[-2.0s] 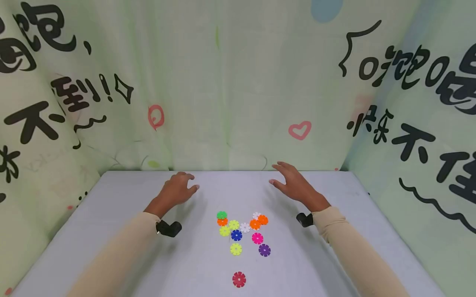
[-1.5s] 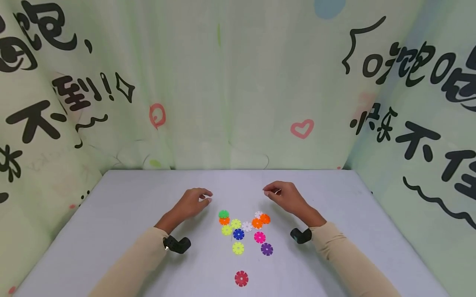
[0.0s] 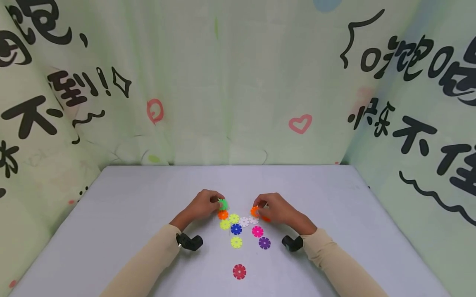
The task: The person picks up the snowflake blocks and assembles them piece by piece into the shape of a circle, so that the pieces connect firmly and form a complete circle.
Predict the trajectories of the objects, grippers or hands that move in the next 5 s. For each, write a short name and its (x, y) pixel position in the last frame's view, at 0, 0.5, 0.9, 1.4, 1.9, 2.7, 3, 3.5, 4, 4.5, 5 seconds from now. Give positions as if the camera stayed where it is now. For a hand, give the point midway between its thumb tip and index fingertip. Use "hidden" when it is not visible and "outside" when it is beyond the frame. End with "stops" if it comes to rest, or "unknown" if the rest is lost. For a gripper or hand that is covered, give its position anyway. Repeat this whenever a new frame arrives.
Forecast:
green snowflake block: (223, 205) (230, 199) (234, 198) (238, 196) (235, 196) (224, 195) (223, 194) (225, 196) (227, 198) (228, 201) (234, 202)
orange snowflake block: (255, 211) (247, 199) (247, 194) (244, 195) (241, 194) (230, 190) (229, 187) (228, 189) (232, 191) (233, 195) (238, 198)
orange snowflake block: (266, 219) (266, 219) (266, 219) (266, 219) (266, 219) (266, 219) (266, 219) (266, 217) (261, 208) (252, 199) (247, 192)
left hand: (230, 201) (238, 194) (241, 193) (244, 191) (242, 188) (231, 186) (230, 187) (231, 187) (235, 189) (237, 192) (243, 192)
right hand: (262, 208) (254, 196) (255, 193) (253, 193) (250, 193) (252, 199) (263, 206) (273, 216) (268, 204) (260, 195) (254, 188)

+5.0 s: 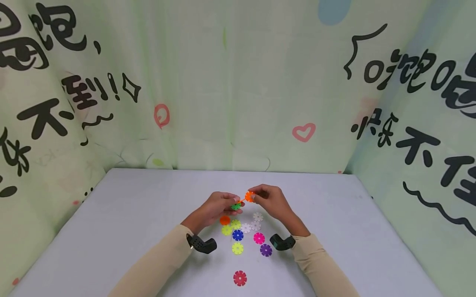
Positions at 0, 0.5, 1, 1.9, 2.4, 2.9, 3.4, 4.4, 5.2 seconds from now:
green snowflake block: (236, 207) (235, 203) (234, 212) (228, 211) (223, 212) (223, 210) (224, 212) (226, 215) hidden
orange snowflake block: (240, 203) (240, 201) (237, 202) (232, 204) (229, 205) (228, 205) (229, 207) (232, 210) hidden
orange snowflake block: (250, 196) (249, 195) (245, 199) (238, 196) (235, 198) (233, 199) (230, 203) (237, 205) (238, 200)
white snowflake block: (257, 217) (257, 217) (257, 217) (257, 217) (257, 217) (257, 217) (255, 218) (250, 204) (246, 199)
right hand: (257, 193) (256, 191) (252, 194) (258, 197) (261, 208) (263, 212) (260, 217) (255, 201) (253, 198)

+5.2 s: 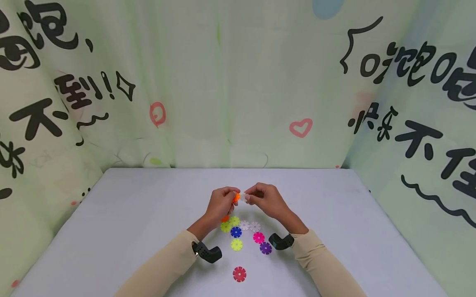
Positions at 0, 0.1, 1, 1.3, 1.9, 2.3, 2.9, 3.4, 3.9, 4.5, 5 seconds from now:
green snowflake block: hidden hidden hidden hidden hidden (217, 212) (220, 217) (218, 220) (220, 223) stops
orange snowflake block: hidden hidden hidden hidden hidden (221, 205) (222, 208) (221, 212) (226, 215) stops
orange snowflake block: (237, 198) (237, 197) (235, 197) (235, 199) (231, 200) (224, 199) (224, 201) (225, 206) (229, 210) stops
white snowflake block: (245, 197) (245, 196) (242, 196) (240, 197) (235, 197) (230, 194) (229, 195) (231, 199) (233, 202) stops
white snowflake block: (245, 225) (245, 225) (245, 225) (245, 225) (245, 225) (245, 225) (245, 225) (244, 222) (243, 207) (242, 200) (241, 198)
left hand: (244, 191) (244, 190) (244, 190) (244, 191) (240, 192) (234, 191) (235, 191) (242, 194) (243, 198) stops
right hand: (251, 195) (252, 194) (250, 194) (248, 195) (243, 196) (252, 200) (248, 222) (251, 219) (250, 203) (249, 197) (249, 195)

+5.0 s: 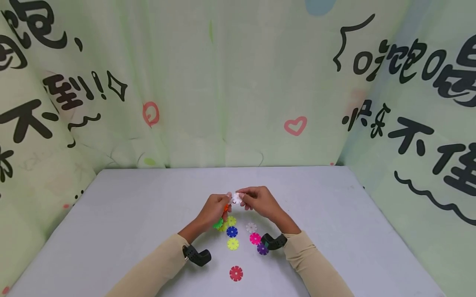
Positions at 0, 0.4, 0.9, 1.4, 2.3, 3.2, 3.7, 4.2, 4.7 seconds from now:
white snowflake block: (237, 197) (235, 199) (233, 196) (226, 191) (227, 194) stops
yellow snowflake block: (231, 221) (231, 221) (231, 221) (231, 221) (235, 218) (238, 202) (236, 199) stops
left hand: (239, 200) (237, 202) (237, 196) (232, 191) (232, 190) (235, 193) stops
right hand: (245, 194) (243, 196) (242, 192) (235, 218) (239, 218) (244, 198) stops

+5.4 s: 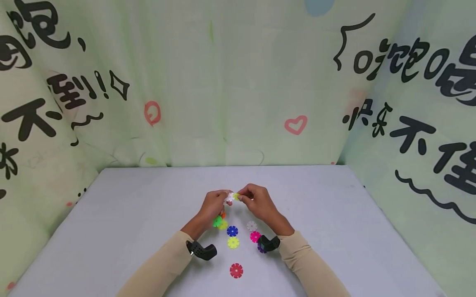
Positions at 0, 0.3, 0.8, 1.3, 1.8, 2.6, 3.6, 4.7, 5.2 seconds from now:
green snowflake block: (217, 221) (216, 220) (218, 221) (217, 222) (217, 225) (221, 230) (225, 236) (226, 232) (229, 223)
orange snowflake block: hidden (220, 212) (222, 214) (216, 214) (214, 216) (218, 221) (224, 227) (223, 224) (224, 217)
orange snowflake block: hidden (222, 206) (224, 208) (219, 208) (217, 209) (217, 216) (221, 220) (220, 218) (219, 212)
white snowflake block: hidden (226, 202) (227, 203) (221, 203) (219, 204) (217, 206) (226, 212) hidden (220, 203)
white snowflake block: (230, 197) (229, 197) (230, 199) (224, 198) (221, 199) (220, 200) (229, 206) hidden (221, 198)
yellow snowflake block: (236, 196) (235, 194) (236, 194) (231, 193) (228, 193) (225, 194) (234, 200) hidden (224, 191)
white snowflake block: (252, 226) (252, 226) (252, 226) (252, 226) (251, 226) (246, 212) (243, 195) (239, 191) (230, 183)
right hand: (245, 195) (243, 192) (245, 193) (253, 203) (257, 223) (252, 208) (250, 189) (246, 189) (242, 219)

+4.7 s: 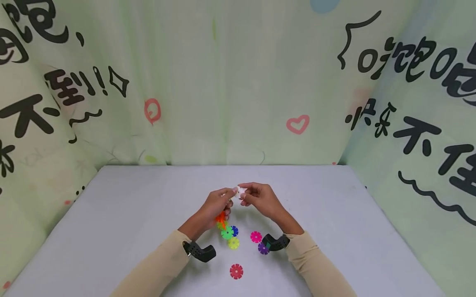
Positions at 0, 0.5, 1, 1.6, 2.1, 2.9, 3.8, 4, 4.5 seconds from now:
green snowflake block: (227, 233) (229, 223) (232, 227) (229, 231) (230, 233) (226, 238) (224, 238) (224, 239) (229, 241)
orange snowflake block: (223, 224) (224, 217) (225, 220) (223, 225) (223, 228) (220, 232) (219, 233) (219, 234) (224, 235)
orange snowflake block: (220, 218) (219, 212) (219, 214) (216, 219) (216, 222) (215, 226) (214, 227) (214, 229) (218, 229)
white snowflake block: hidden (220, 202) (219, 205) (215, 210) (215, 212) (214, 217) (214, 217) (215, 219) (218, 220)
white snowflake block: hidden (222, 197) (221, 200) (217, 203) (217, 206) (217, 211) (218, 212) stops
yellow snowflake block: hidden (225, 191) (223, 194) (219, 197) (220, 199) (221, 201) (222, 203) stops
white snowflake block: (240, 191) (230, 183) (228, 186) (224, 189) (223, 193) (225, 196) (227, 198) stops
blue snowflake block: (234, 231) (234, 231) (234, 231) (235, 234) (237, 231) (239, 211) (236, 198) stops
left hand: (244, 190) (235, 185) (234, 187) (230, 190) (230, 192) (233, 193) (235, 192) stops
right hand: (247, 189) (242, 219) (237, 230) (242, 230) (243, 230) (245, 206) (245, 194) stops

